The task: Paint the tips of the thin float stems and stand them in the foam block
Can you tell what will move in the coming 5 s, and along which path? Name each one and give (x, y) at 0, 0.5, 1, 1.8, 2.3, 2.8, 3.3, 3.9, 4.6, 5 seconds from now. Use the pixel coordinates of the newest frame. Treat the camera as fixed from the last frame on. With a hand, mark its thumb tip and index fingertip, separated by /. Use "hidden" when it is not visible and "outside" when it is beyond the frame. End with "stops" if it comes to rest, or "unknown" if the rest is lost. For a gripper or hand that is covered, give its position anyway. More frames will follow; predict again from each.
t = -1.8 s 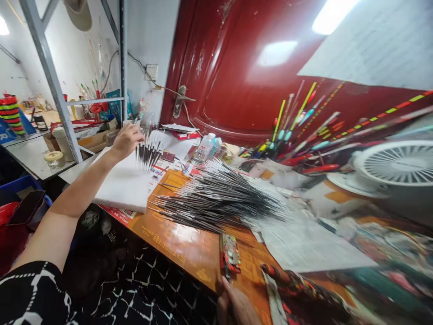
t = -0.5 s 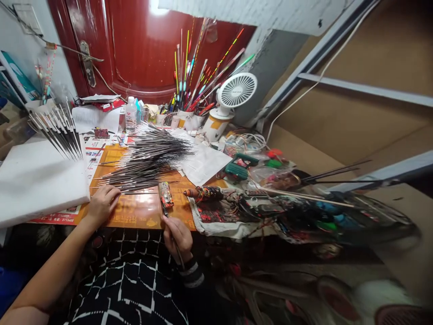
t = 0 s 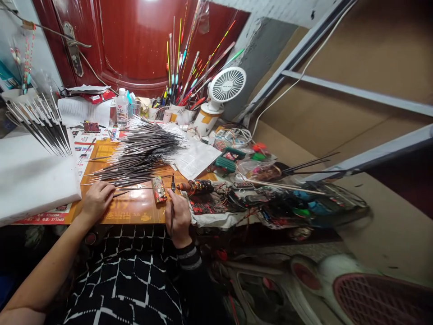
thin dark paintbrush: (172, 204) (170, 201) (165, 227) (159, 225) (161, 228) (129, 229) stops
thin black float with white tip: (130, 190) (130, 190) (133, 191) (133, 190) (133, 190) (134, 194) (134, 195) (133, 195) (115, 202) (115, 202)
left hand: (114, 190)/(116, 190) (113, 190)/(116, 189) (117, 191)/(118, 192) (118, 191)/(117, 192) (118, 191)/(118, 192) (119, 194)/(119, 195) (119, 195)/(119, 195) (118, 194)/(119, 196) (2, 116)/(6, 125) (28, 117)/(31, 128)
right hand: (171, 205)/(171, 192) (167, 202)/(169, 187) (161, 216)/(160, 208) (155, 217)/(154, 208) (156, 218)/(155, 210) (127, 226)/(122, 217) (126, 225)/(121, 216) (127, 228)/(121, 220) (127, 233)/(120, 228) (128, 233)/(120, 227)

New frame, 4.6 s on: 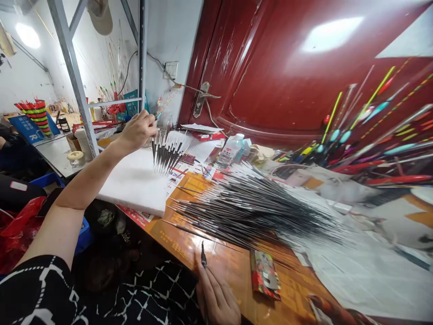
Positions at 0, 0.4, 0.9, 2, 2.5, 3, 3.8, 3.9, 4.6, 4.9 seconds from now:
thin dark paintbrush: (205, 280) (204, 277) (204, 283) outside (291, 298) (300, 296) (209, 274) stops
thin black float with white tip: (198, 235) (198, 235) (198, 235) (234, 239) (233, 237) (228, 234) (226, 243) stops
left hand: (157, 130)/(154, 136) (167, 134)/(162, 141) (167, 145)/(166, 148) (216, 230)/(215, 231) (210, 227)/(214, 225) (204, 223)/(207, 222) (207, 231)/(206, 230) stops
right hand: (200, 280)/(200, 267) (201, 280)/(200, 267) (201, 278)/(200, 265) (296, 310)/(315, 298) (281, 291)/(306, 278) (285, 294)/(315, 283) (204, 270)/(208, 257) stops

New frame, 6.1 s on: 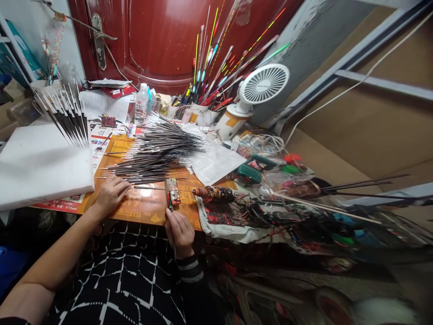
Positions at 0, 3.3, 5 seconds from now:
thin dark paintbrush: (173, 228) (169, 219) (408, 259)
thin black float with white tip: (148, 188) (68, 131) hidden
left hand: (130, 187)/(131, 187) (66, 145)/(67, 143) (132, 185)/(132, 181)
right hand: (168, 219)/(168, 211) (168, 226)/(165, 218) (379, 238)/(350, 233)

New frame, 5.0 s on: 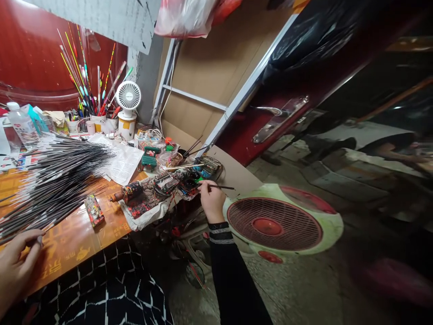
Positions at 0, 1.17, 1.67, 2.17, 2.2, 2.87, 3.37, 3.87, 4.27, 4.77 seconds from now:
thin dark paintbrush: (215, 186) (224, 192) (218, 195) (218, 198) (218, 200) (181, 238) (154, 252) (124, 260) (121, 261) (108, 228)
thin black float with white tip: (60, 219) hidden hidden (50, 229) (50, 229) (49, 232) stops
right hand: (204, 182)/(199, 184) (213, 186)/(207, 185) (207, 189)/(202, 188) (208, 192)/(204, 189) (208, 193)/(204, 190) (173, 228)/(169, 220) (145, 241)/(139, 235) (118, 253)/(110, 247) (115, 254)/(106, 249) (106, 231)/(101, 217)

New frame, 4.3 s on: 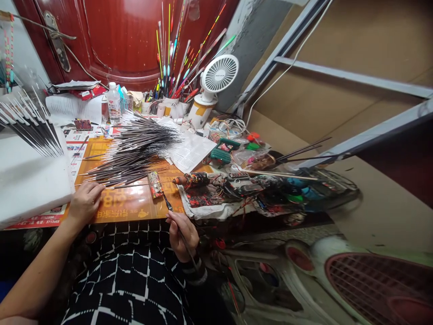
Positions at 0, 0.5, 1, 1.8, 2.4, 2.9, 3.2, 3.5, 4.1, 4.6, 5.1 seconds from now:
thin dark paintbrush: (179, 229) (171, 198) (165, 193) (126, 227) (124, 226) (124, 226) (124, 226) (124, 226) (139, 227) (158, 223) (155, 220)
left hand: (99, 191)/(106, 189) (99, 191)/(105, 188) (102, 190)/(108, 188) (111, 194)/(115, 196) (111, 194)/(114, 195) (111, 194)/(114, 195) (111, 194)/(114, 196) (111, 194)/(114, 196) (110, 194)/(114, 194) stops
right hand: (173, 222)/(168, 214) (167, 200)/(169, 186) (162, 195)/(165, 180) (124, 225)/(119, 216) (123, 223)/(117, 215) (123, 224)/(116, 215) (123, 224)/(117, 215) (123, 224)/(116, 215) (136, 223)/(130, 216) (154, 215)/(152, 208) (152, 213)/(150, 205)

